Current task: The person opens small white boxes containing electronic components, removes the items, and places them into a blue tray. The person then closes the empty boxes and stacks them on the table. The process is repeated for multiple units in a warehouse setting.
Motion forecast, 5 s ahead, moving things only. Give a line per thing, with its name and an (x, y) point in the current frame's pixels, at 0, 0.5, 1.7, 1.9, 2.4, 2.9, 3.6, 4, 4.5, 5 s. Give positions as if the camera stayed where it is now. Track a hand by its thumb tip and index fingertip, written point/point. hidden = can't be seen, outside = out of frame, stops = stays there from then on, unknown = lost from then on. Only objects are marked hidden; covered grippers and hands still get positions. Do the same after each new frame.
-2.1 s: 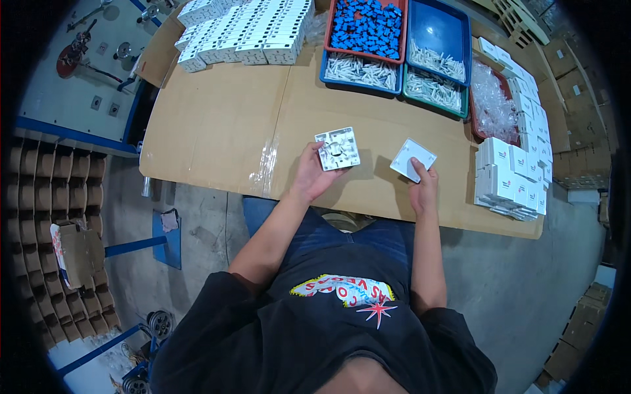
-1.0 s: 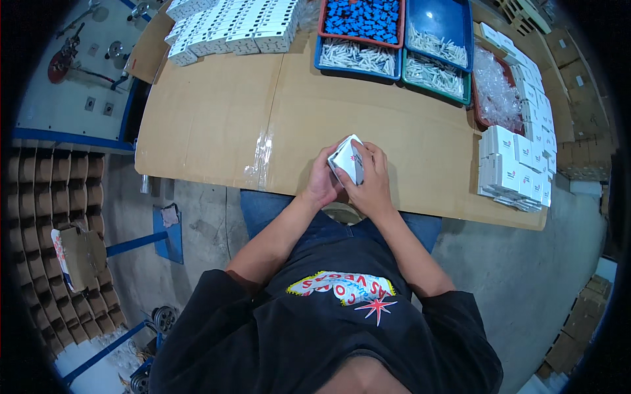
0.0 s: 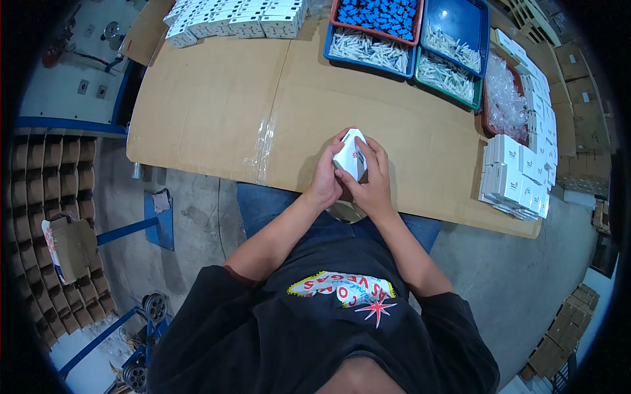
white plastic box base: (347, 154) (362, 153) (355, 155) (357, 157) (359, 157) (358, 159) (363, 152) (398, 174) (372, 167) (340, 189)
white square box lid: (357, 157) (372, 158) (368, 160) (370, 160) (371, 161) (370, 162) (364, 136) (396, 167) (374, 148) (463, 159)
left hand: (339, 143)/(353, 128) (362, 153)/(371, 124) (348, 134)/(374, 133) (349, 135)/(374, 136) (351, 136)/(376, 132) (366, 167)/(371, 149) (358, 166)/(363, 139) (388, 193)/(400, 162) (371, 167)/(372, 153) (344, 177)/(347, 158)
right hand: (337, 173)/(358, 140) (346, 184)/(374, 144) (349, 189)/(374, 147) (350, 188)/(375, 148) (350, 189)/(372, 149) (357, 188)/(366, 154) (402, 167)/(409, 138) (449, 154)/(412, 161) (403, 136)/(394, 137) (348, 213)/(345, 166)

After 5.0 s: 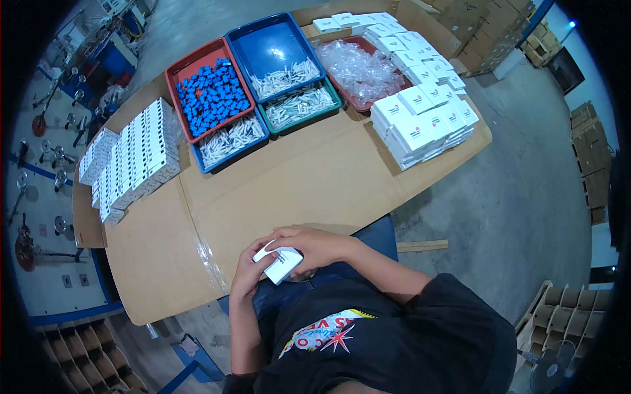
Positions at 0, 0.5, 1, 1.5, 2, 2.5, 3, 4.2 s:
white plastic box base: (278, 262) (407, 119) (447, 79) (449, 87) (448, 89) hidden hidden hidden
white square box lid: (344, 162) (409, 116) (448, 76) (449, 85) (448, 86) hidden hidden hidden
left hand: (274, 251)/(270, 235) (288, 234)/(279, 220) (285, 228)/(282, 221) (283, 229)/(282, 221) (284, 228)/(282, 222) (315, 269)/(316, 264) (330, 259)/(329, 255) (323, 302)/(323, 304)
right hand: (296, 275)/(265, 245) (403, 125)/(410, 101) (440, 81)/(451, 68) (440, 89)/(446, 81) (449, 85)/(453, 80) (442, 198)/(440, 199) (374, 266)/(377, 268) (375, 282)/(378, 282)

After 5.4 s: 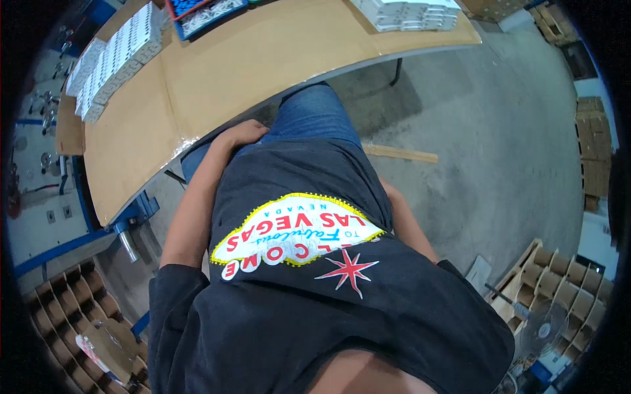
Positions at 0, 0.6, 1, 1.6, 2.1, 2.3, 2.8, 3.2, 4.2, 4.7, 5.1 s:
white box base with blue component: hidden hidden hidden hidden (101, 46) (102, 46) (110, 34) (110, 36) (207, 64) (216, 73) (213, 74)
white box with printed logo: hidden hidden hidden hidden (99, 50) (99, 50) (106, 38) (104, 42) (190, 66) (203, 74) (180, 49)
left hand: (269, 131)/(265, 136) (278, 128)/(273, 132) (207, 100)/(219, 101) (145, 120)/(138, 120) (145, 119)/(138, 121) (145, 120)/(138, 121) (145, 119)/(137, 120) (146, 121)/(138, 122) (143, 122)/(137, 122) (175, 93)/(172, 91) (192, 92)/(213, 91)
right hand: (356, 176)/(351, 177) (366, 178)/(361, 179) (347, 94)/(354, 101) (116, 41)/(113, 37) (109, 43)/(98, 40) (107, 44)/(100, 40) (117, 30)/(111, 28) (115, 31)/(109, 31) (227, 67)/(208, 55) (215, 93)/(214, 69) (221, 81)/(216, 57)

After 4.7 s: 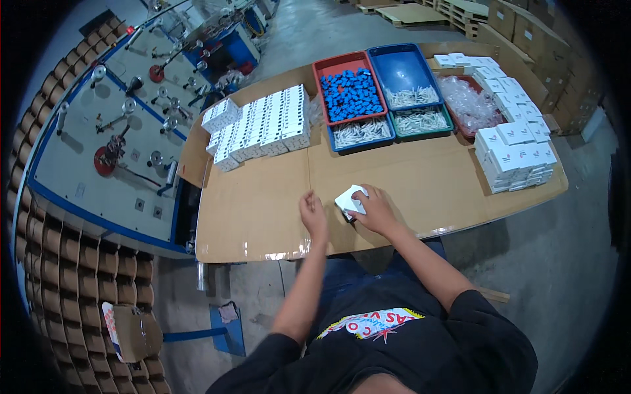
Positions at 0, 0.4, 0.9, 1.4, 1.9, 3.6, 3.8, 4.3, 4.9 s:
white box base with blue component: (352, 199) (353, 204) (350, 213) (352, 214) (354, 214) (340, 213) stops
white square box lid: (352, 197) (353, 201) (355, 212) (357, 213) (359, 213) (346, 212) stops
white box with printed logo: (349, 208) (345, 191) stops
left hand: (311, 200)/(307, 196) (330, 210)/(345, 214) (339, 205)/(359, 202) (342, 205)/(358, 202) (344, 206)/(361, 204) (337, 206)/(332, 195) (331, 210)/(330, 195) (335, 213)/(342, 199) (336, 212)/(334, 196)
right hand: (347, 217)/(351, 194) (361, 218)/(360, 191) (348, 234)/(347, 192) (353, 231)/(352, 194) (359, 229)/(355, 195) (344, 232)/(344, 198) (341, 231)/(342, 196) (349, 223)/(345, 197) (352, 220)/(345, 197)

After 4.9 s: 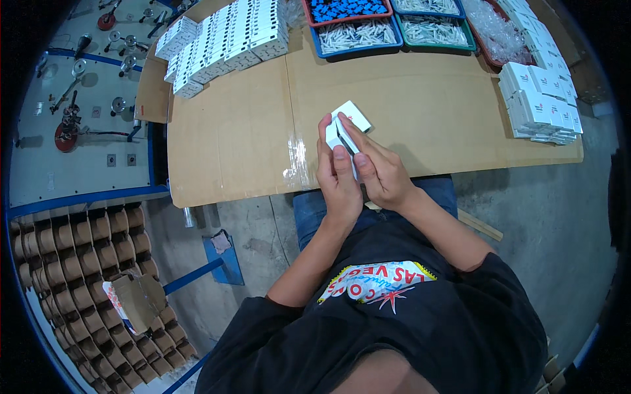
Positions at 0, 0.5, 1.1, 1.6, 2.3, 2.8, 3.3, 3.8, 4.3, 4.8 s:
white box base with blue component: (338, 144) (343, 141) (349, 144) (341, 143) (340, 144) (340, 145) (338, 146) (342, 149) (368, 153) (364, 165)
white square box lid: (347, 140) (353, 142) (361, 145) (349, 143) (348, 144) (348, 145) (346, 146) (351, 148) (375, 150) (374, 160)
left hand: (334, 145)/(330, 118) (356, 157)/(324, 116) (342, 140)/(345, 118) (331, 151)/(333, 121) (332, 155)/(332, 123) (329, 158)/(331, 127) (329, 158)/(329, 128) (340, 158)/(324, 119) (375, 174)/(343, 114) (347, 145)/(363, 135)
right hand: (356, 156)/(346, 122) (366, 130)/(353, 121) (352, 165)/(353, 118) (350, 167)/(346, 123) (352, 165)/(347, 126) (353, 166)/(346, 129) (352, 165)/(345, 132) (360, 163)/(349, 124) (372, 155)/(366, 116) (364, 172)/(358, 137)

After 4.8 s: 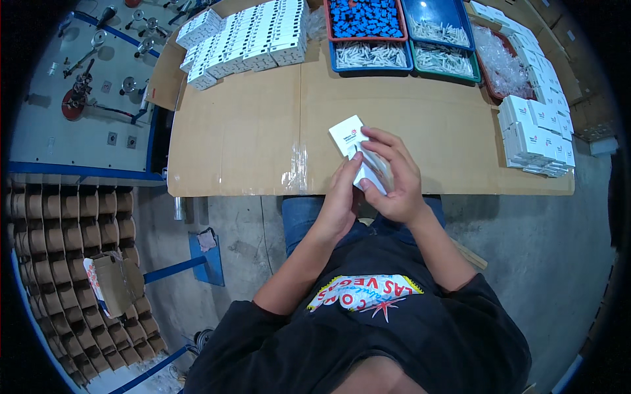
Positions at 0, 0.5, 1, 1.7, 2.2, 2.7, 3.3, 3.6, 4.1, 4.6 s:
white box base with blue component: (366, 173) (348, 157) (345, 146) (342, 149) (338, 151) (375, 159) (363, 165) (358, 171) (361, 160) (358, 159)
white square box lid: (376, 169) (356, 154) (353, 147) (351, 149) (351, 148) (364, 161) (370, 161) (365, 155) (403, 136) (391, 145)
left hand: (353, 153)/(367, 146) (342, 149)/(355, 140) (350, 147)/(347, 132) (344, 150)/(353, 138) (339, 147)/(347, 131) (383, 188)/(352, 130) (344, 142)/(374, 148) (344, 146)/(372, 147) (342, 153)/(373, 147) (334, 145)/(366, 141)
right hand: (366, 179)/(365, 145) (367, 180)/(363, 150) (363, 179)/(363, 144) (363, 172)/(359, 144) (381, 150)/(375, 132) (373, 155)/(369, 141) (358, 177)/(362, 141) (365, 167)/(366, 138) (417, 133)/(409, 129) (414, 155)/(415, 153)

